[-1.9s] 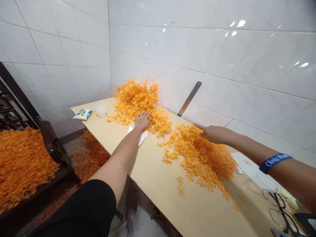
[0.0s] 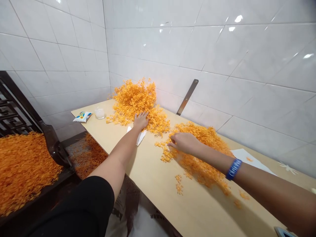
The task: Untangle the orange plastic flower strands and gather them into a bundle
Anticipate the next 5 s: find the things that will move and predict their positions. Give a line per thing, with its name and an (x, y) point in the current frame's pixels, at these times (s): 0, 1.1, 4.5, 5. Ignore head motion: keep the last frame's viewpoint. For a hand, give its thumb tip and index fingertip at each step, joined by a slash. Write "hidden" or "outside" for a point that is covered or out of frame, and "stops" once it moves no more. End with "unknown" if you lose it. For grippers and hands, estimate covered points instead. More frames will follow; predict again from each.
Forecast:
orange plastic flower strand: hidden (164, 145) (208, 104) hidden
right hand: (168, 143)/(174, 144) (175, 144)/(171, 145) (255, 89)/(313, 108) unknown

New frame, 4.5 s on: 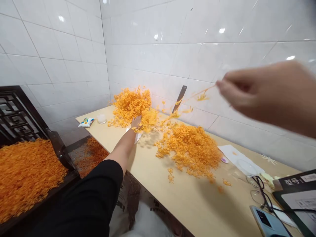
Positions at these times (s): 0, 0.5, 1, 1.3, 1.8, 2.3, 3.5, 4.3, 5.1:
orange plastic flower strand: (180, 109) outside (246, 80) (218, 113) (135, 212) (109, 205) (119, 230) (143, 211) (141, 216)
small orange plastic flower head: hidden (202, 199) (202, 199) (202, 199) (202, 199) (202, 199) (202, 199) (189, 203) hidden

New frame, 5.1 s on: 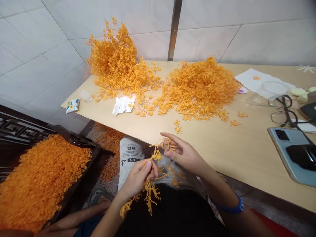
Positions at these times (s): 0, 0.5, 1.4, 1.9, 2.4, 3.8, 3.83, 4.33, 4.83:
orange plastic flower strand: (153, 172) (148, 175) (125, 174) (110, 169) (132, 173) (144, 175) (142, 175) (145, 169) (147, 168)
left hand: (153, 160)/(157, 178) (150, 160)/(151, 175) (115, 160)/(112, 177) (108, 146)/(114, 154) (127, 150)/(134, 152) (130, 161)/(128, 171) (128, 161)/(126, 171) (125, 158)/(128, 165) (112, 148)/(115, 156)
right hand: (163, 152)/(160, 135) (155, 158)/(155, 160) (170, 177)/(150, 168) (186, 121)/(189, 116) (174, 113)/(166, 113) (148, 175)/(163, 174) (148, 177)/(164, 175) (149, 162)/(163, 164) (151, 160)/(161, 167)

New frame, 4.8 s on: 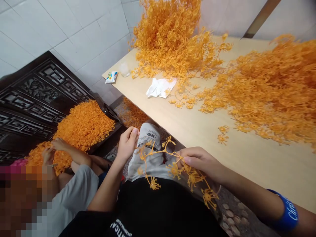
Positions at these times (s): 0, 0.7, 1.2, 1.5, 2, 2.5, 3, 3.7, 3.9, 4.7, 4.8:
orange plastic flower strand: (170, 163) (177, 179) (170, 172) (168, 170) (159, 166) (168, 157) (177, 148) (180, 129) stops
left hand: (138, 127)/(138, 136) (105, 122)/(106, 130) (206, 44)/(219, 61) (218, 81)/(223, 77) (224, 91)/(244, 87) (238, 80)/(262, 78) (258, 75)/(266, 72) (193, 146)/(178, 122) (195, 140)/(183, 121) (180, 124)/(181, 133) (180, 125)/(180, 136)
right hand: (179, 157)/(187, 169) (174, 176)/(192, 181) unknown

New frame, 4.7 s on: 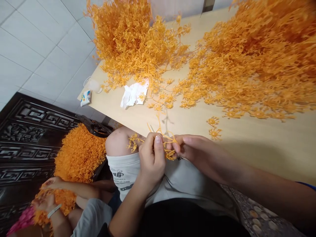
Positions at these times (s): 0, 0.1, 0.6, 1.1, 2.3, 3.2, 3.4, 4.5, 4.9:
orange plastic flower strand: (160, 140) (160, 142) (159, 141) (167, 143) (169, 152) (165, 145) (162, 146) (154, 142) (164, 147)
left hand: (158, 137)/(164, 146) (158, 138)/(164, 149) (162, 139)/(166, 154) (168, 136)/(167, 153) (164, 43)/(193, 39) (135, 138)/(142, 140) (126, 138)/(133, 138) (167, 183)/(163, 204) (242, 50)/(244, 36)
right hand: (178, 141)/(178, 155) (178, 142)/(182, 157) (171, 148)/(172, 162) (175, 144)/(192, 160) (179, 140)/(187, 155) (181, 134)/(198, 148) (180, 133)/(195, 148) (172, 139)/(183, 156) (173, 139)/(182, 156)

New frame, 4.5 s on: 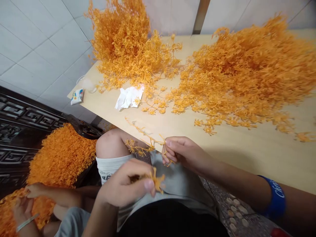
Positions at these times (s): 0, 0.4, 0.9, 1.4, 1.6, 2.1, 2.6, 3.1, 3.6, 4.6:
orange plastic flower strand: (148, 143) (157, 148) (159, 145) (157, 144) (162, 145) (166, 146) (149, 165) (157, 136) (160, 135) (160, 144)
left hand: (159, 179)/(154, 200) (220, 72)/(221, 62) (212, 63)/(207, 43) unknown
right hand: (164, 140)/(173, 157) (165, 140)/(172, 156) (172, 134)/(177, 150) (180, 132)/(197, 148) (185, 127)/(199, 145) (180, 127)/(176, 132) (159, 170)/(157, 159) (168, 136)/(164, 142) (170, 133)/(171, 140) (165, 141)/(172, 150)

